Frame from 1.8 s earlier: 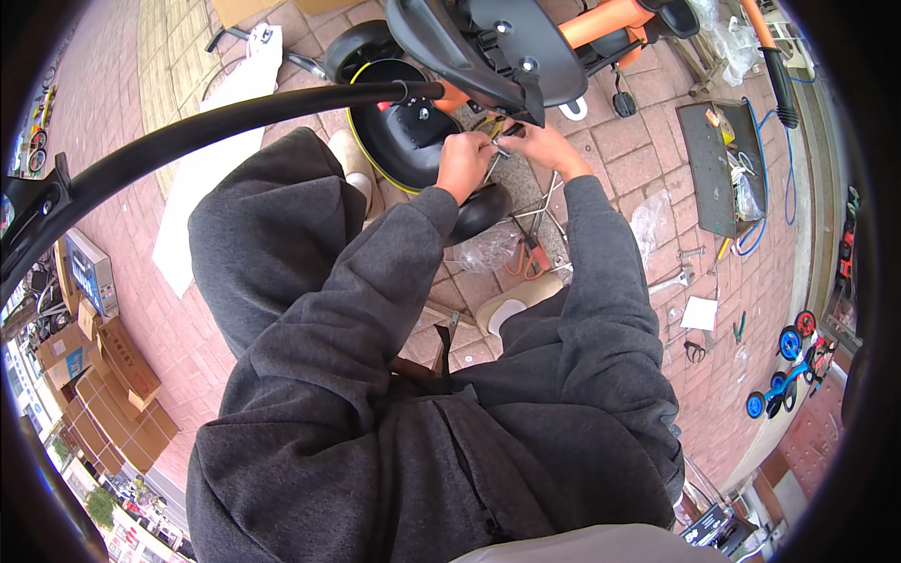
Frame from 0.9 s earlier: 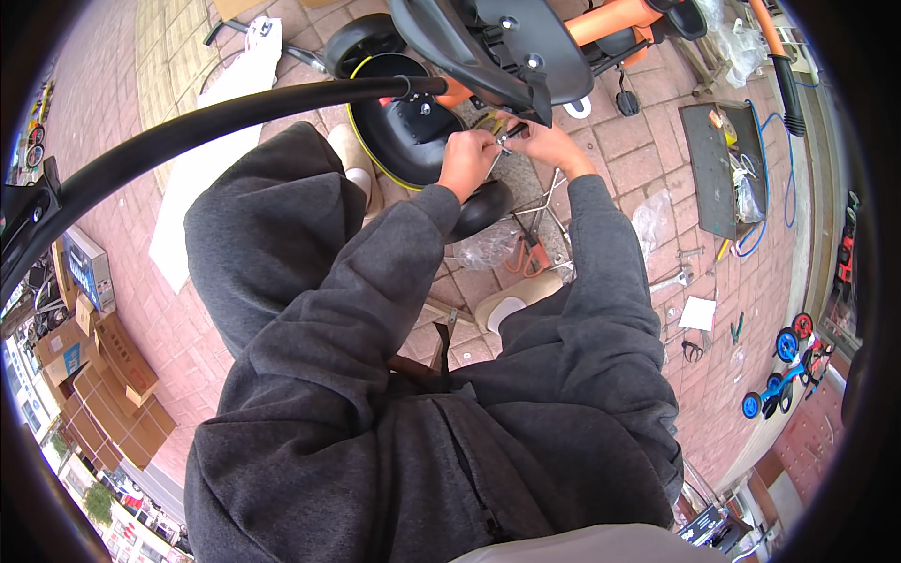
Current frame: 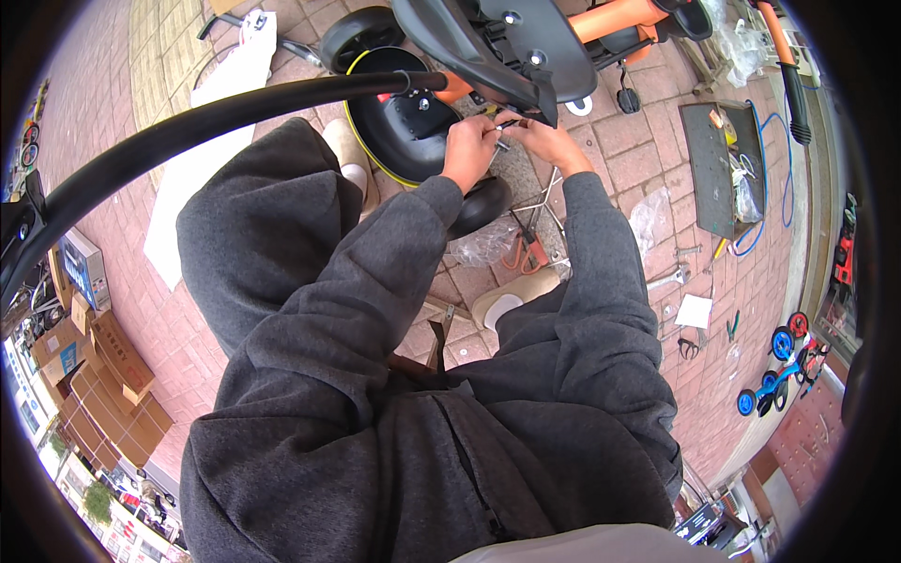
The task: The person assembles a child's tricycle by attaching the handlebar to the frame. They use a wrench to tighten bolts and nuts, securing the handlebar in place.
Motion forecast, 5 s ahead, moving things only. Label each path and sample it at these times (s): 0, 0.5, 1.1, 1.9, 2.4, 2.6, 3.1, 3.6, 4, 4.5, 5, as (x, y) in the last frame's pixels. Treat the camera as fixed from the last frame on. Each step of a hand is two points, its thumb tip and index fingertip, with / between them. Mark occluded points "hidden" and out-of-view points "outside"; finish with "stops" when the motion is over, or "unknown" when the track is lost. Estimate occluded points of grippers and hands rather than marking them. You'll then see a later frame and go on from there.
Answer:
black steering rod with metal end: (510, 124) (503, 122) (490, 109) (555, 86) (603, 74) (607, 90) (640, 143) (667, 152) (669, 144) (671, 158) (685, 161)
large clear plastic bag: (650, 218) (650, 218) (650, 218) (650, 218) (650, 218) (650, 218) (650, 218) (650, 218) (650, 218) (650, 218) (612, 281)
left hand: (496, 131)/(492, 128) (487, 127)/(482, 125) (479, 129)/(474, 111) (475, 149)/(472, 133) (510, 150)/(510, 149) (530, 159)/(531, 161) (603, 201)/(608, 204) (633, 204)/(641, 198) (634, 219)/(645, 218) (653, 225)/(662, 223) (663, 218)/(674, 221)
right hand: (502, 131)/(500, 117) (497, 123)/(499, 106) (498, 106)/(502, 96) (503, 103)/(505, 92) (527, 149)/(523, 139) (549, 166)/(542, 157) (626, 218)/(629, 202) (645, 233)/(653, 233) (637, 235)/(645, 235) (658, 263)/(659, 257) (570, 252)/(577, 243)

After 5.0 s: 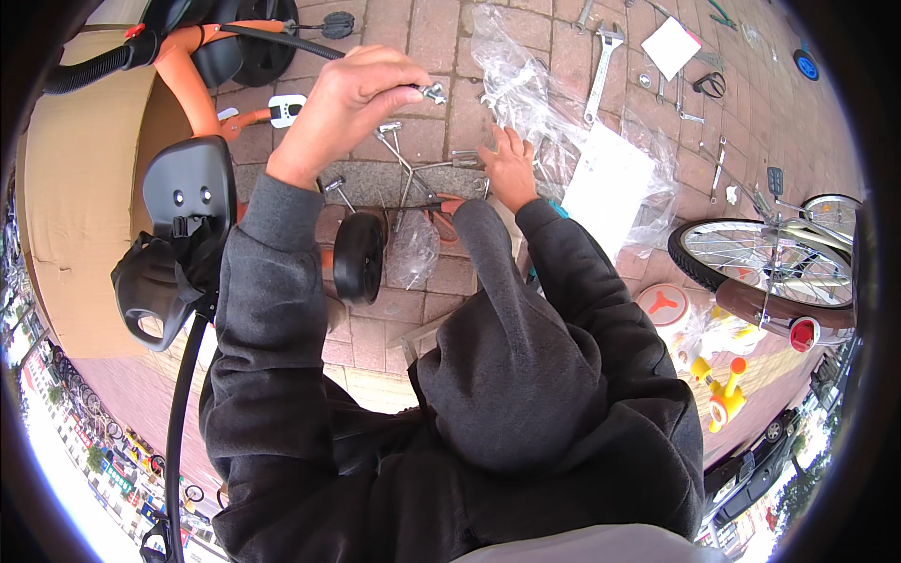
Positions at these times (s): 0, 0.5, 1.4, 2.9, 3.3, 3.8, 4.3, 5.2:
black steering rod with metal end: (317, 49) (316, 40) (424, 75) (355, 20) (336, 39) (324, 47) stops
silver combination wrench: hidden hidden hidden (634, 129) (631, 137) (576, 98) (471, 121) (478, 104)
large clear plastic bag: (556, 134) (609, 158) (629, 168) (607, 192) stops
left hand: (410, 95)/(419, 79) (407, 100)/(414, 83) (410, 78)/(416, 63) (425, 90)/(431, 73) (434, 91)/(440, 77) (436, 95)/(440, 81) (448, 84)/(450, 68) (445, 87)/(448, 69)
right hand: (491, 163)/(485, 150) (602, 129)/(598, 134) (569, 168)/(575, 158) (645, 121)/(651, 128) (641, 118)/(643, 126) (626, 101)/(609, 101) (467, 184)/(461, 170) (462, 114)/(469, 96)

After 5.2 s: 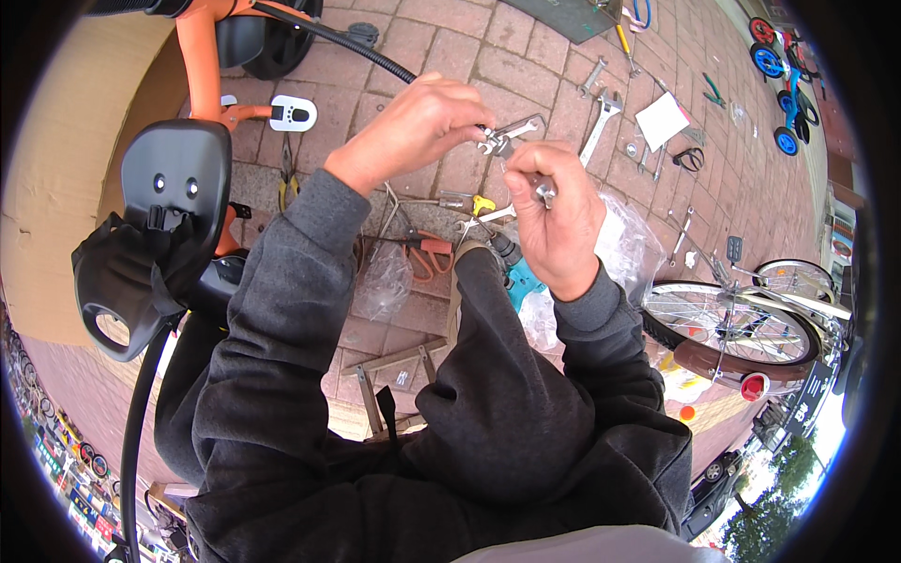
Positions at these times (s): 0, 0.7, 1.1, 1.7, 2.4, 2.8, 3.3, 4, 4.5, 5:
black steering rod with metal end: (374, 58) (377, 53) (381, 49) (382, 47) (382, 46) (384, 43) (383, 46) (382, 39) (381, 42) (379, 45)
silver combination wrench: (524, 169) (506, 167) (547, 115) (522, 150) (503, 183) (538, 105) (558, 91) (542, 92) (551, 107) (498, 172)
left hand: (478, 136)/(486, 119) (488, 128)/(494, 113) (492, 125)/(498, 107) (493, 121)/(500, 106) (494, 121)/(498, 105) (496, 119)/(501, 104) (491, 119)/(499, 103) (497, 112)/(504, 97) (496, 120)/(503, 101) (488, 121)/(496, 106)
right hand: (504, 173)/(520, 160) (506, 172)/(515, 146) (569, 115)/(574, 90) (512, 183)/(511, 159) (471, 233)/(493, 188) (548, 71)/(557, 44) (600, 52)/(607, 34) (569, 58)/(569, 41) (571, 114)/(593, 85) (464, 221)/(488, 177)

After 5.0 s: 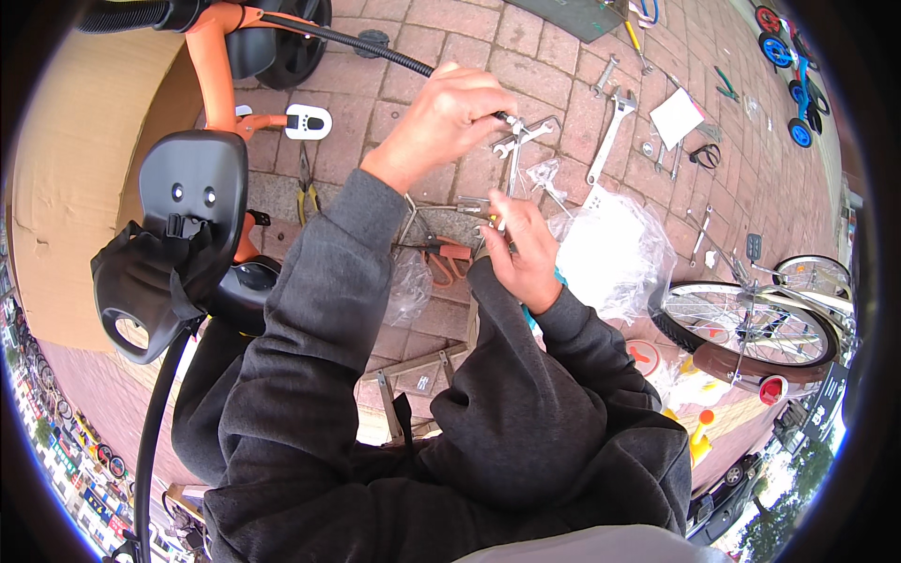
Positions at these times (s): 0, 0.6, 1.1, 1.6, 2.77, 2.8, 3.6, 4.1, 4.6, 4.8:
silver combination wrench: (511, 176) (542, 127) (543, 120) (542, 108) (546, 105) (542, 110) (566, 104) (526, 183) (538, 144) (552, 119)
left hand: (499, 125)/(506, 109) (492, 140)/(498, 125) (492, 139)/(497, 125) (493, 138)/(499, 124) (497, 135)/(503, 121) (497, 134)/(503, 121) (493, 124)/(503, 114) (494, 124)/(503, 111) (486, 138)/(494, 130) (485, 140)/(492, 132)
right hand: (480, 225)/(501, 181) (571, 86)/(567, 73) (569, 56)/(574, 47) (562, 72)/(557, 64) (564, 75)/(558, 69) (562, 79)/(556, 74) (609, 66)/(614, 46) (508, 227)/(528, 183) (542, 144)/(556, 124) (585, 84)/(584, 72)

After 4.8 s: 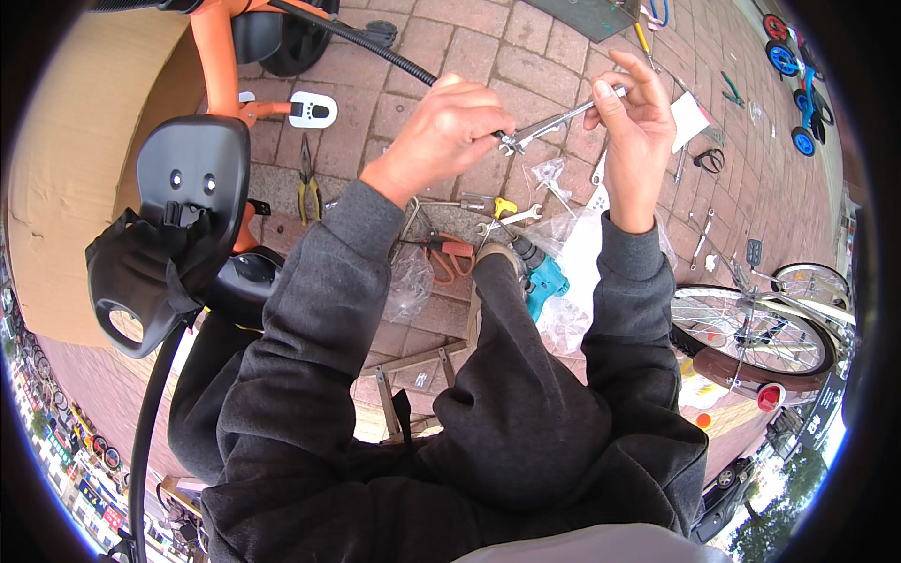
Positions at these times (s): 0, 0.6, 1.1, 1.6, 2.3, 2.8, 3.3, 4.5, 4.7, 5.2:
black steering rod with metal end: (387, 55) (385, 65) (333, 90) (284, 198) (299, 195) hidden hidden (269, 63) (280, 209) (290, 201)
silver combination wrench: (566, 117) (546, 143) (457, 197) (334, 206) (341, 206) (346, 207) hidden (400, 164) (321, 239) (338, 218)
left hand: (495, 136)/(504, 128) (479, 148)/(490, 142) (400, 202)/(414, 193) (283, 264)/(276, 250) (278, 240)/(275, 228) (295, 214)/(292, 208) (301, 205)/(295, 195) (279, 217)/(278, 218) (279, 223)/(277, 225) (285, 210)/(278, 210)
right hand: (600, 84)/(599, 71) (585, 122)/(571, 134) (380, 145)/(383, 156) (277, 171)/(280, 167) (296, 139)/(296, 140) (296, 175)/(292, 172) (338, 3)/outside (332, 100)/(332, 97) (293, 205)/(295, 206) (291, 187)/(292, 186)

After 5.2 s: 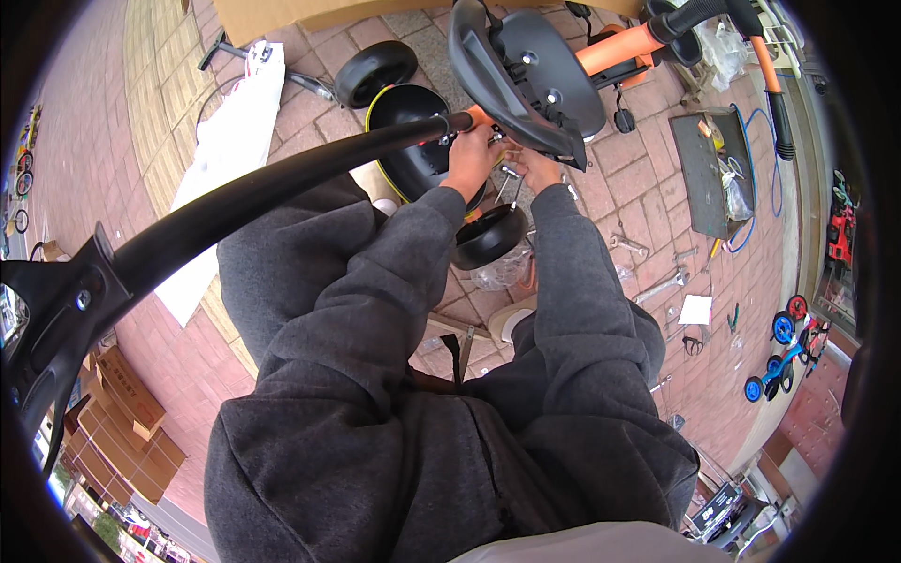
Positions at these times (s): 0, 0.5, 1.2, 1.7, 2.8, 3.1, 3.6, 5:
black steering rod with metal end: (504, 142) (506, 141) (502, 140) (505, 132) (524, 158) (598, 126) (625, 136) (654, 164)
silver combination wrench: (518, 186) (523, 181) (523, 181) hidden (544, 196) (566, 221) (604, 243) (657, 240)
left hand: (500, 144)/(493, 138) (503, 150)/(496, 143) (499, 151)/(492, 140) (482, 180)/(477, 172) (509, 177)/(501, 158) (547, 193)/(534, 188) (596, 176)/(598, 178) (648, 226)/(642, 213)
right hand: (512, 136)/(510, 136) (525, 133)/(525, 126) (522, 137)/(523, 133) (514, 120)/(516, 115) (532, 142)/(529, 148) (557, 160)/(559, 173) (601, 170)/(598, 182) (696, 236)/(693, 236)

